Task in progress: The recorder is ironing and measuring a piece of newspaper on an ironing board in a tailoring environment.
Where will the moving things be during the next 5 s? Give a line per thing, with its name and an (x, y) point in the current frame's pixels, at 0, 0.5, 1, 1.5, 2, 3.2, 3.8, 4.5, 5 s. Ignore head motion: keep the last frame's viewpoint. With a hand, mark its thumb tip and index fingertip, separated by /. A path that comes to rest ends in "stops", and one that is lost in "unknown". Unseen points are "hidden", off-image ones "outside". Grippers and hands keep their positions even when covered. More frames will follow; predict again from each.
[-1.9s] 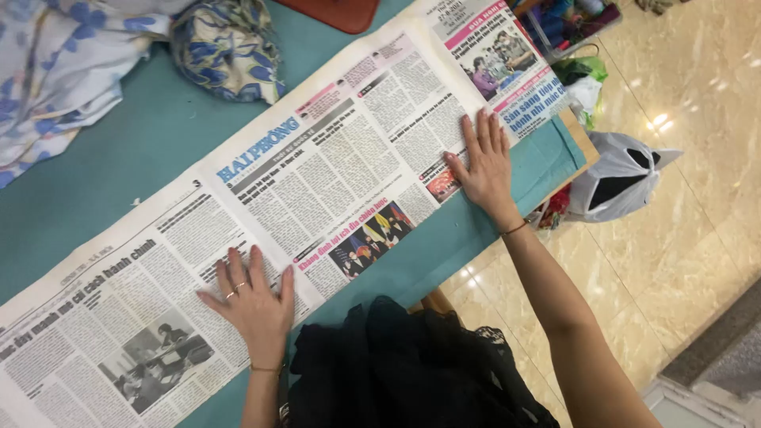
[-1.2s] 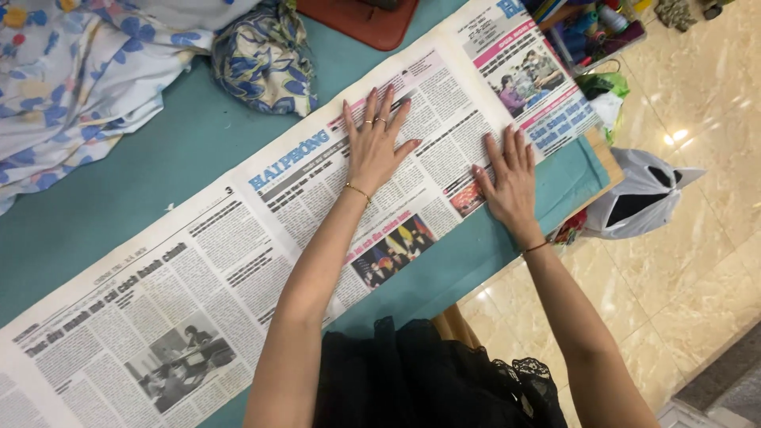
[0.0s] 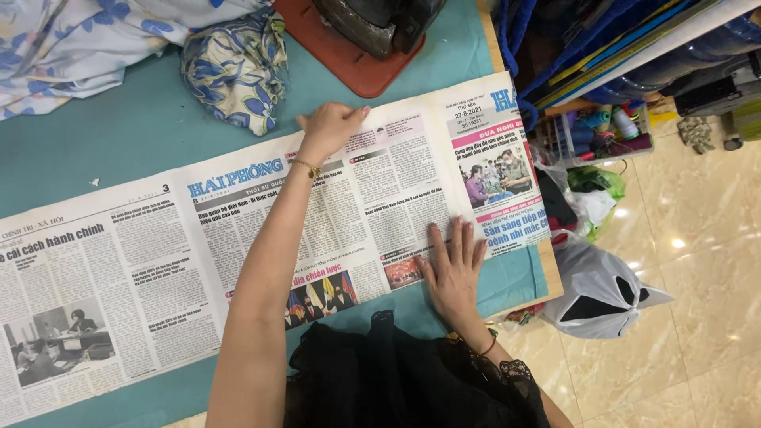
long folded newspaper strip: (268, 232) (259, 228) (262, 229) (258, 234) (256, 232) (253, 232) (236, 241) stops
left hand: (368, 112)/(357, 129) (374, 126)/(363, 126) (371, 118)/(360, 122) (377, 124)/(363, 127) (376, 111)/(361, 126) (372, 122)/(362, 121) (354, 113)/(348, 119) (331, 122)/(317, 126) (331, 124)/(317, 120)
right hand: (419, 259)/(435, 225) (401, 241)/(414, 203) (407, 255)/(418, 217) (414, 108)/(415, 90) (395, 103)/(410, 109) (385, 111)/(395, 104) (367, 102)/(380, 105) (368, 102)/(370, 89) (327, 197)/(317, 166)

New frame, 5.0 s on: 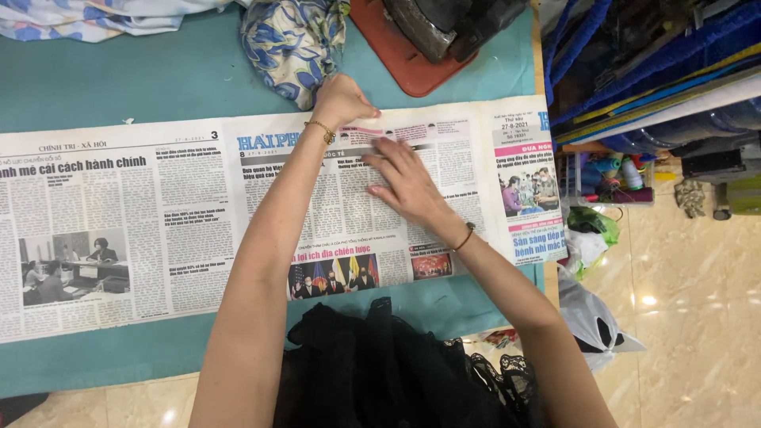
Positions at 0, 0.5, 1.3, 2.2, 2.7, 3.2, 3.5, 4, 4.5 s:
long folded newspaper strip: (262, 214) (269, 213) (278, 208) (248, 213) (275, 206) (309, 205) (314, 201) (315, 202) (307, 197)
left hand: (378, 118)/(364, 111) (368, 122)/(368, 105) (323, 226)/(301, 192) (276, 251)/(244, 216) (290, 256)/(240, 211) (297, 259)/(250, 214) stops
right hand: (368, 189)/(366, 157) (363, 211)/(363, 174) (362, 204)/(365, 168) (365, 197)/(372, 161) (283, 235)/(293, 191) (365, 219)/(402, 187) (432, 216)/(476, 199) (486, 228)/(533, 222) (551, 235)/(571, 234)

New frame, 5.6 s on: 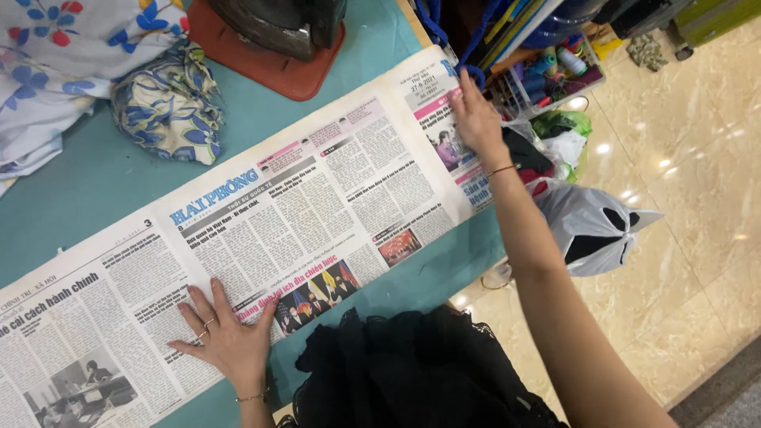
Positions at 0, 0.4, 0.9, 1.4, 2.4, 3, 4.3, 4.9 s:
long folded newspaper strip: (256, 232) (266, 246) (213, 258) (196, 258) (208, 254) (213, 251) (213, 262) (197, 264)
steam iron with red handle and blue hose: (283, 24) (283, 24) (283, 24) (283, 24) (318, 80) (366, 228) (256, 187) (222, 236)
left hand: (277, 305)/(214, 285) (274, 294)/(214, 272) (273, 291)/(205, 273) (268, 285)/(202, 270) (261, 288)/(194, 268) (261, 289)/(191, 270) (264, 300)/(195, 281) (222, 307)/(184, 291)
right hand: (451, 95)/(462, 67) (408, 207)/(422, 168) (473, 187)/(485, 156) (344, 104)/(352, 46) (330, 46)/(318, 20) (373, 238)/(354, 204) (231, 182)/(233, 150) (211, 228)/(198, 208)

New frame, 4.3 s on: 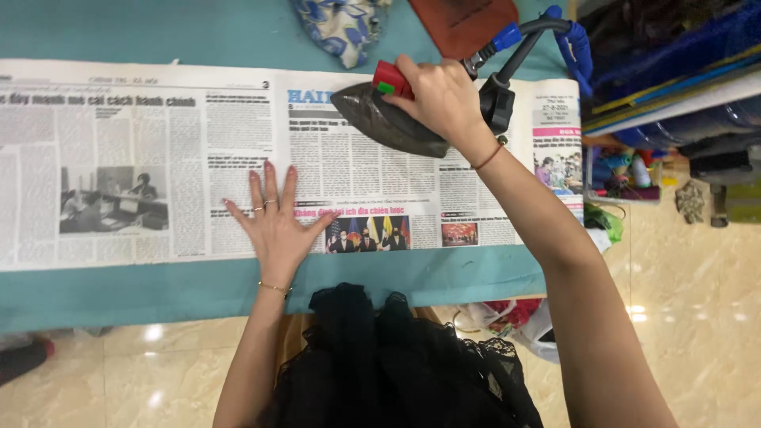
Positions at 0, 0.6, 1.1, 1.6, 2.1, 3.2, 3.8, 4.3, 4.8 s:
long folded newspaper strip: (291, 164) (281, 155) (294, 150) (295, 150) (300, 153) (274, 195) stops
steam iron with red handle and blue hose: (410, 113) (361, 137) (393, 223) (466, 228) (511, 162) (365, 110) (313, 211) (271, 235) (242, 171)
left hand: (335, 217)/(290, 168) (300, 203)/(278, 171) (291, 202)/(276, 171) (290, 201)/(274, 171) (289, 201)/(273, 171) (116, 241)/(61, 224) (53, 255)/outside (41, 256)/outside outside
right hand: (384, 99)/(407, 72) (346, 128)/(352, 104) (391, 229)/(385, 212) (468, 232)/(463, 220) (509, 149)/(521, 140) (352, 81)/(357, 66) (315, 211)/(310, 196) (279, 238)/(265, 224) (229, 157)/(234, 145)

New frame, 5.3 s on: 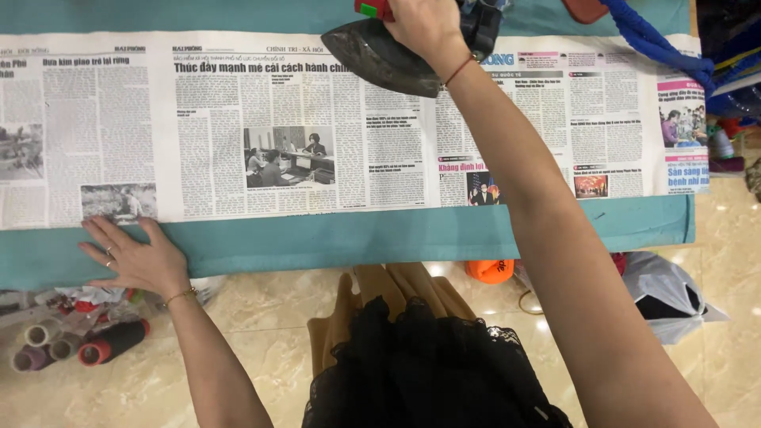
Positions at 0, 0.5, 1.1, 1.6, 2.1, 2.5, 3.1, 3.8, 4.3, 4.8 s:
steam iron with red handle and blue hose: (398, 48) (402, 97) (420, 108) (413, 121) (358, 124) (299, 138) (246, 112) (207, 52) (227, 90) (316, 108)
left hand: (142, 220)/(93, 216) (292, 161)/(222, 124) (404, 107)/(393, 68) (394, 117)/(383, 81) (344, 125)/(317, 95) (288, 144)/(256, 104) (139, 190)/(95, 169) (54, 205)/(6, 224) (47, 210)/outside (53, 224)/outside
right hand: (387, 15)/(398, 2) (356, 101)/(384, 63) (625, 80)/(625, 44) outside unknown

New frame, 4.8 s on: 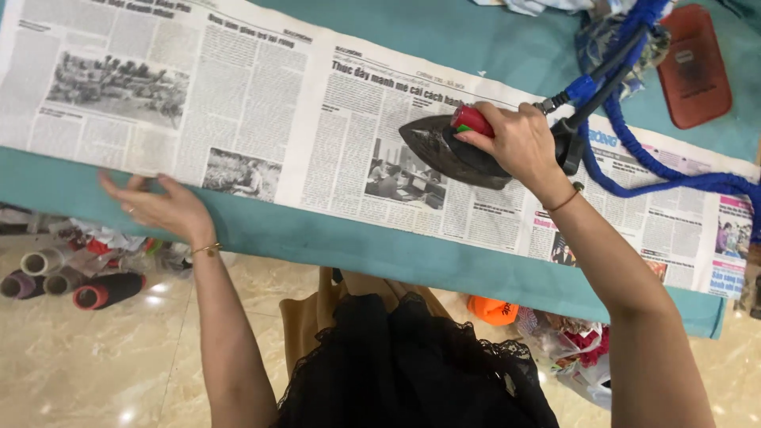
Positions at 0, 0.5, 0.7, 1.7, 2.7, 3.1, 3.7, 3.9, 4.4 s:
steam iron with red handle and blue hose: (482, 143) (506, 91) (511, 84) (496, 222) (350, 189) (290, 172) (155, 171) (113, 162) (57, 142)
left hand: (166, 179)/(102, 170) (401, 182)/(375, 144) (415, 197)/(388, 155) (235, 180)/(194, 163) (44, 163)/(1, 147) (46, 163)/(4, 142) (41, 172)/(10, 150) (40, 180)/(8, 154) (11, 177)/outside
right hand: (458, 136)/(479, 110) (479, 67)/(506, 49) (485, 61)/(510, 43) (474, 244)/(486, 211) (324, 208)/(339, 175) (256, 186)/(278, 155) (111, 187)/(142, 158) (56, 177)/(86, 147) outside/(16, 118)

